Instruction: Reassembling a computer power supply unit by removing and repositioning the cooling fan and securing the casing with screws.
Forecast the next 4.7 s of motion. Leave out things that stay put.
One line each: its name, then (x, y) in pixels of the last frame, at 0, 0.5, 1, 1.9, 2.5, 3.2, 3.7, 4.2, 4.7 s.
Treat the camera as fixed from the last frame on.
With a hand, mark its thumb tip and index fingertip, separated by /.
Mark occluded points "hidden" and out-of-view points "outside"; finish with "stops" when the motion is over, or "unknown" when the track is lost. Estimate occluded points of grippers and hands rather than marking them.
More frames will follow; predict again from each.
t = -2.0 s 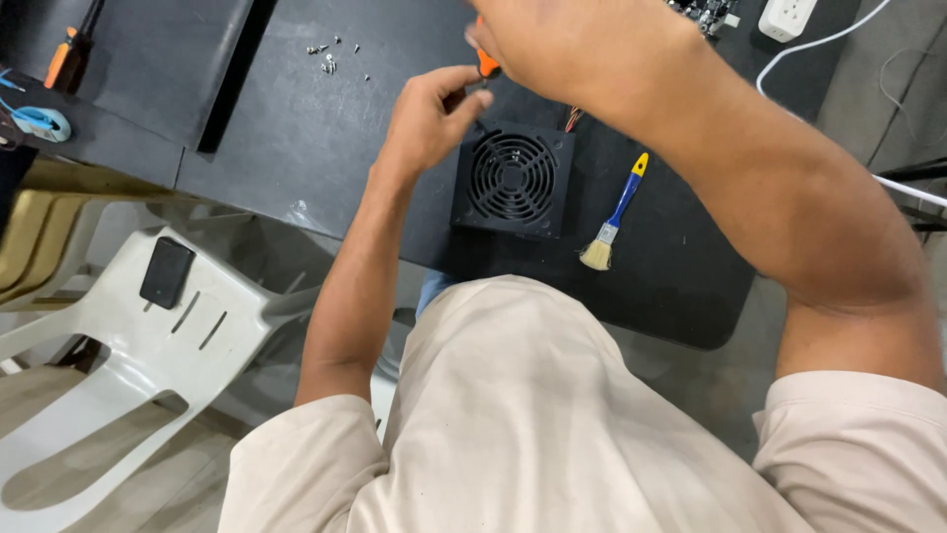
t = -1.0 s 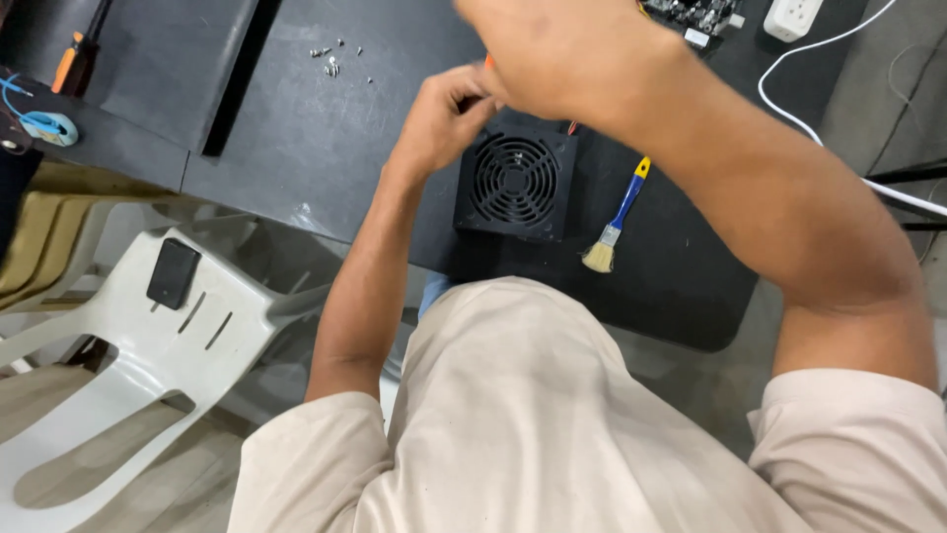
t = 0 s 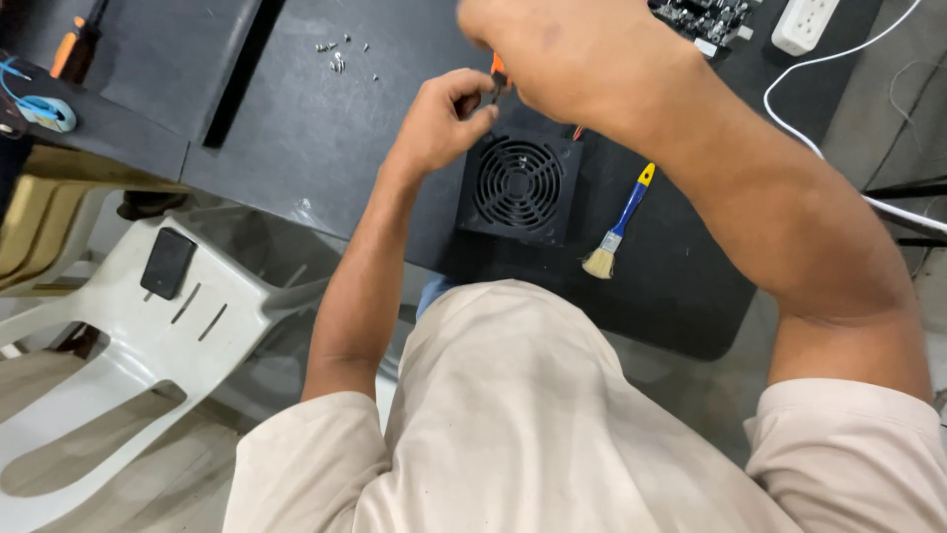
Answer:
orange and black screwdriver with silver shaft: (499, 67) (495, 86) (501, 101) (491, 90) (494, 75) (556, 54) (580, 60) (594, 57) (578, 73)
left hand: (487, 111)/(499, 103) (462, 137)/(484, 125) (436, 129)/(447, 111) (427, 153)/(431, 131) (425, 130)/(423, 138) (401, 125)/(409, 119) (405, 123)/(413, 118) (404, 125)/(410, 118) (393, 127)/(404, 128)
right hand: (522, 66)/(503, 58) (504, 80)/(494, 56) (528, 47)/(525, 44) (496, 54)/(522, 54) (500, 65)/(521, 59) (600, 32)/outside (631, 28)/(636, 2) (650, 25)/outside (625, 63)/(629, 33)

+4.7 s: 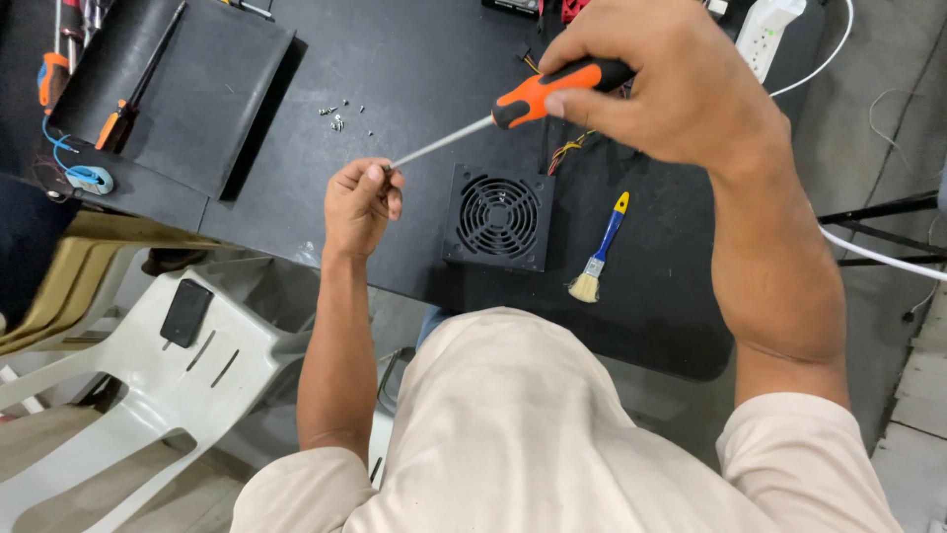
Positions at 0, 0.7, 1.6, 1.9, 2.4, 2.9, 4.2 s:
orange and black screwdriver with silver shaft: (513, 108) (469, 204) (439, 212) (438, 209) (454, 195) (457, 197) (441, 212)
small metal screw: (389, 167) (439, 257) (429, 256) (430, 255) (440, 253) (442, 251) hidden
left hand: (380, 168)/(390, 168) (411, 211)/(431, 187) (443, 262)/(452, 238) (444, 261)/(450, 245) (448, 257)/(447, 256) (451, 260)/(444, 260) (444, 260)/(447, 251)
right hand: (550, 98)/(549, 75) (468, 187)/(477, 137) (423, 219)/(422, 188) (424, 215)/(422, 185) (440, 205)/(441, 162) (444, 206)/(444, 168) (425, 216)/(432, 195)

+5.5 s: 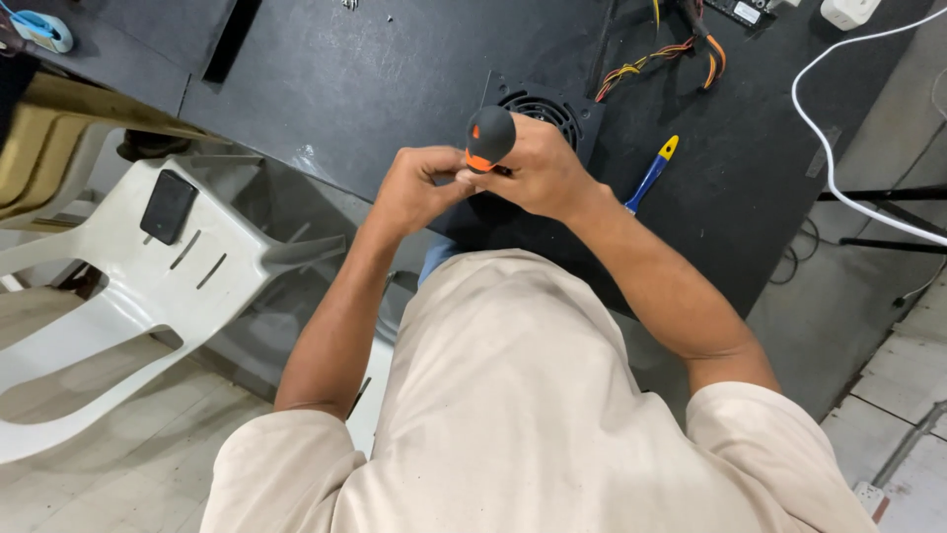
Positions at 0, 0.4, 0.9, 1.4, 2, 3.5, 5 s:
left hand: (482, 177)/(484, 172) (475, 176)/(480, 174) (484, 181)/(475, 185) (481, 181)/(465, 184) (466, 183)/(434, 196) (453, 181)/(425, 193) (452, 195)/(434, 197)
right hand: (461, 174)/(470, 163) (470, 171)/(477, 160) (475, 201)/(453, 116) (474, 187)/(453, 186) (452, 155)/(485, 166) (494, 175)/(468, 187) (475, 175)/(484, 167)

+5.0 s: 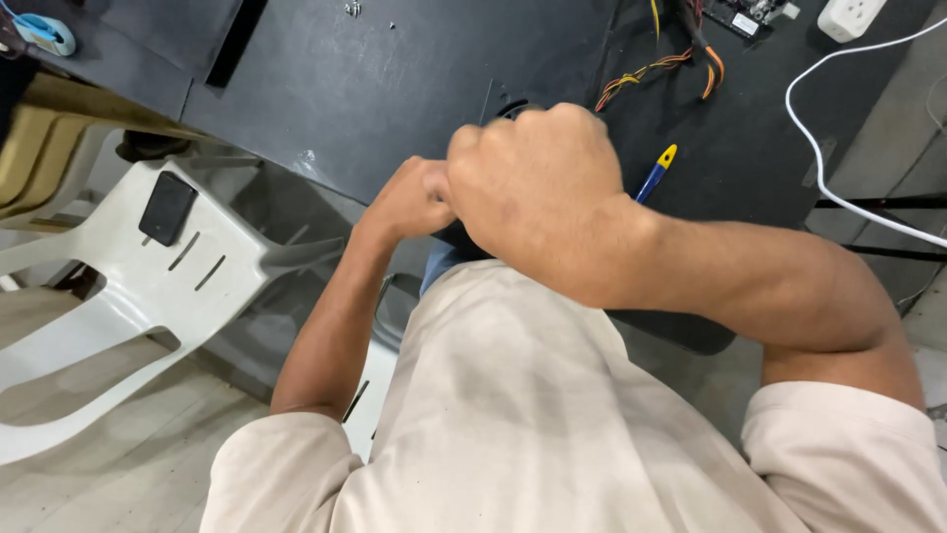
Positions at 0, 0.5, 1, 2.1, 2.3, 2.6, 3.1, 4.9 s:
orange and black screwdriver with silver shaft: hidden hidden hidden hidden hidden (617, 150) (630, 222) (626, 180)
black power supply unit with cables: (512, 104) (512, 104) (512, 104) (512, 104) (512, 104) (512, 104) (557, 144) (545, 144)
left hand: (454, 198)/(436, 200) (468, 192)/(458, 202) (471, 194)/(448, 204) (474, 192)/(436, 201) (472, 195)/(439, 198) (453, 163)/(464, 129) (507, 104)/(484, 89) (483, 105)/(471, 101)
right hand: (478, 180)/(488, 172) (453, 159)/(515, 175) (478, 177)/(521, 177) (506, 189)/(475, 196) (473, 195)/(485, 183) (666, 165)/(680, 130) (619, 251)/(645, 242) unknown

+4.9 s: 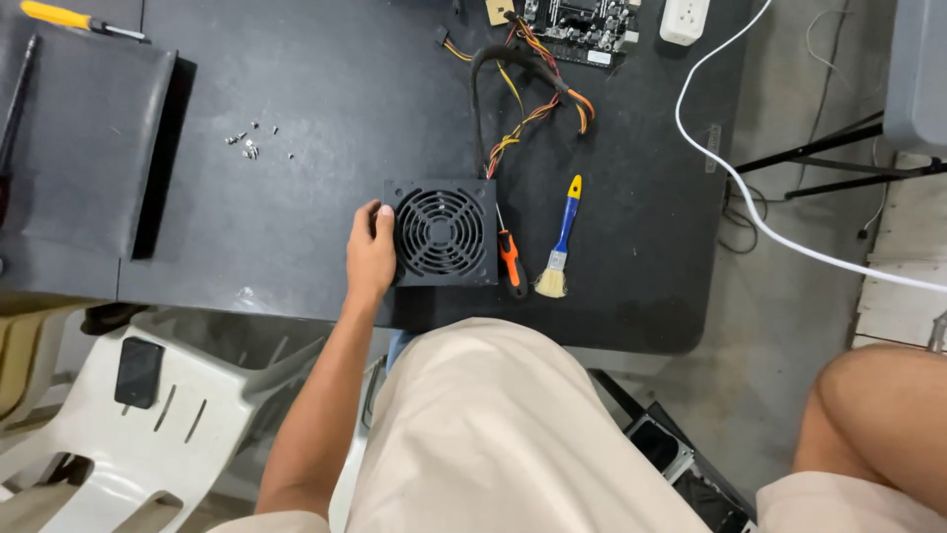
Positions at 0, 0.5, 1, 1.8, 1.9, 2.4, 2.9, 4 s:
black power supply unit with cables: (441, 232) (444, 233) (439, 235) (444, 245) (444, 248) (442, 248) (432, 256) (441, 264)
left hand: (385, 206)/(377, 201) (385, 201)/(383, 201) (381, 212)/(387, 211) (423, 230)/(387, 208) (423, 233)/(391, 211) (423, 234)/(391, 210) (413, 250)/(383, 208) (368, 219)/(359, 205)

